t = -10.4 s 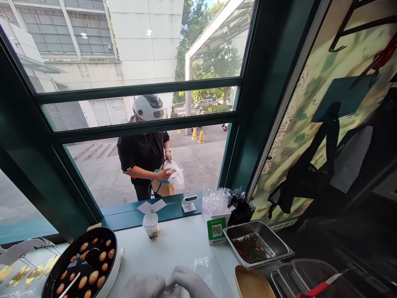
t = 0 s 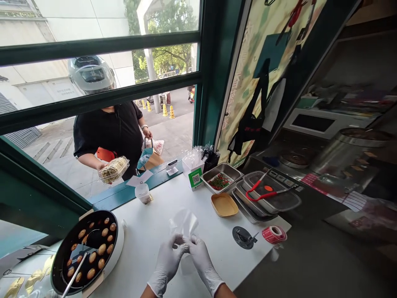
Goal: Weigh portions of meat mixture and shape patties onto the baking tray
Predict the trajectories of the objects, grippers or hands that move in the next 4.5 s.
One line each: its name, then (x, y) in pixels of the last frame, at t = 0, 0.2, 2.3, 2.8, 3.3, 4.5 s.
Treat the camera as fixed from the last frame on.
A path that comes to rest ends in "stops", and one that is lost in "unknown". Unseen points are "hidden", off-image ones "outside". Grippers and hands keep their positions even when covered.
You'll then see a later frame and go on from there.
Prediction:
large clear plastic bag: (184, 232) (180, 236) hidden hidden (108, 198) (105, 190)
clear box of noodles: (114, 170) (114, 170) (114, 170) (114, 170) (114, 170) (120, 195)

